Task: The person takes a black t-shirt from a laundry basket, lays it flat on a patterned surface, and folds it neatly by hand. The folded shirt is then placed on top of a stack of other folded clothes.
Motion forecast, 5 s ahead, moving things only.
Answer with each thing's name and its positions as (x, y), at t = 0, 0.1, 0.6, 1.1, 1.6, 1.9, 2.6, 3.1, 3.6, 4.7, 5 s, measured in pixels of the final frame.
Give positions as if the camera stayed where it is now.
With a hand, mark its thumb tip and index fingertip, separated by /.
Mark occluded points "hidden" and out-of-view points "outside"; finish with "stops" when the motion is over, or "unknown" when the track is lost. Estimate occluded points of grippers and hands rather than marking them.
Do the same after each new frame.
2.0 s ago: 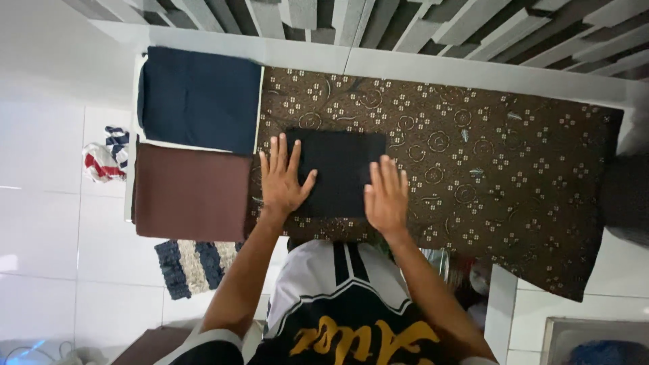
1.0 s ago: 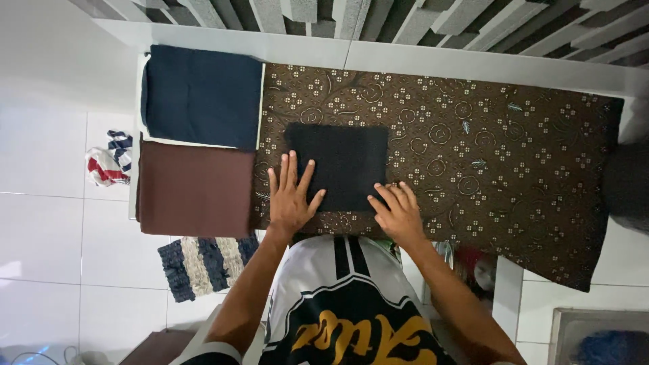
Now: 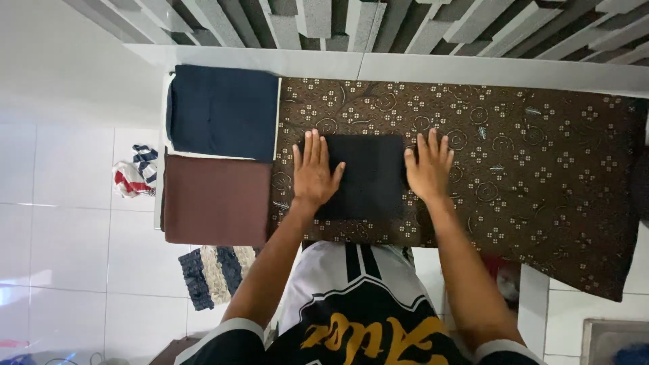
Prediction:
black t-shirt with FRLC print: (353, 176) (353, 176) (353, 176) (336, 178) (322, 165) (344, 153) (335, 156) (346, 158) (357, 157) stops
left hand: (346, 167)/(325, 139) (355, 173)/(341, 145) (351, 180)/(330, 145) (371, 201)/(355, 173) (299, 155)/(329, 155) (287, 131)/(318, 130) (314, 208)/(311, 206) (320, 207)/(311, 216) (370, 199)/(360, 172) (377, 193)/(357, 171) (380, 194)/(355, 167)
right hand: (402, 152)/(417, 137) (393, 154)/(406, 135) (404, 152)/(411, 137) (366, 178)/(371, 173) (342, 204)/(349, 182) (351, 199)/(347, 194) (386, 190)/(390, 187) (399, 189)/(400, 198) (357, 178)/(342, 160) (330, 180)/(311, 166) (318, 128)/(308, 106)

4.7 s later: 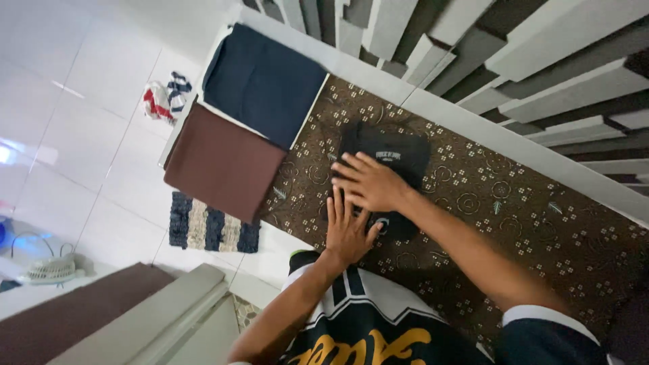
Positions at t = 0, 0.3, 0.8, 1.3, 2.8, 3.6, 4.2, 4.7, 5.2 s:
black t-shirt with FRLC print: (377, 182) (377, 182) (377, 182) (377, 182) (407, 213) (347, 238) (302, 218) (291, 132) (296, 125)
left hand: (382, 225)/(373, 196) (385, 227)/(373, 192) (386, 234)/(386, 200) (371, 238)/(377, 212) (415, 257)/(435, 234) (312, 239)/(316, 230) (230, 164)/(253, 155) (205, 101)/(252, 96) (253, 115)/(255, 101)
right hand: (345, 193)/(334, 173) (356, 142)/(356, 119) (375, 179)/(367, 159) (391, 211)/(393, 187) (403, 257)/(399, 265) (394, 230)/(382, 233) (376, 201)/(343, 207) (334, 156)/(350, 143) (326, 156)/(348, 141)

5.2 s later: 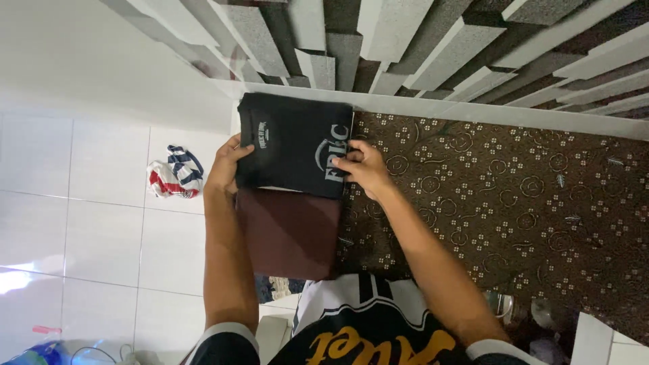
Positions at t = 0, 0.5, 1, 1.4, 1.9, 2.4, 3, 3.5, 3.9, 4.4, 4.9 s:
black t-shirt with FRLC print: (294, 144) (293, 143) (292, 143) (289, 144) (289, 144) (288, 143) (288, 141) (336, 153) stops
left hand: (254, 147)/(252, 135) (252, 141)/(247, 127) (252, 138)/(243, 125) (291, 135)/(286, 113) (300, 134)/(283, 111) (299, 133)/(283, 109) (301, 138)/(284, 114) (304, 140)/(299, 119) (299, 135)/(288, 116) (290, 133)/(271, 115) (306, 144)/(292, 121)
right hand: (329, 161)/(345, 143) (331, 159)/(344, 143) (334, 160)/(348, 142) (307, 156)/(308, 126) (340, 137)/(344, 131) (318, 144)/(331, 142) (317, 146)/(328, 143) (322, 133)/(337, 118) (333, 132)/(342, 118) (323, 163)/(334, 133) (340, 170)/(348, 142)

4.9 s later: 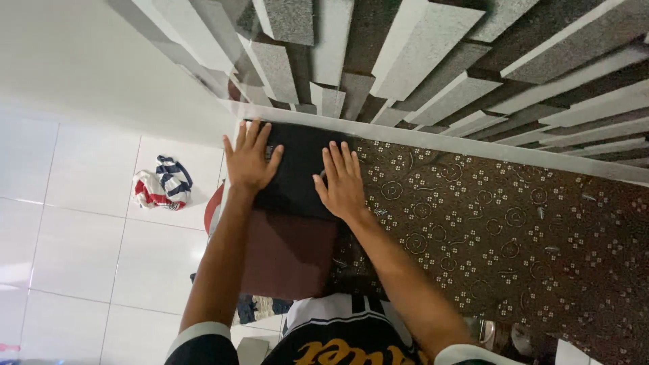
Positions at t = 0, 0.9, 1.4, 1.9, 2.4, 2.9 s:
left hand: (283, 148)/(271, 125) (289, 168)/(266, 139) (299, 148)/(282, 121) (309, 140)/(295, 117) stops
right hand: (315, 174)/(323, 148) (314, 185)/(313, 157) (315, 181)/(316, 154) (325, 159)/(351, 138) (329, 169)/(349, 151) (341, 196)/(352, 171)

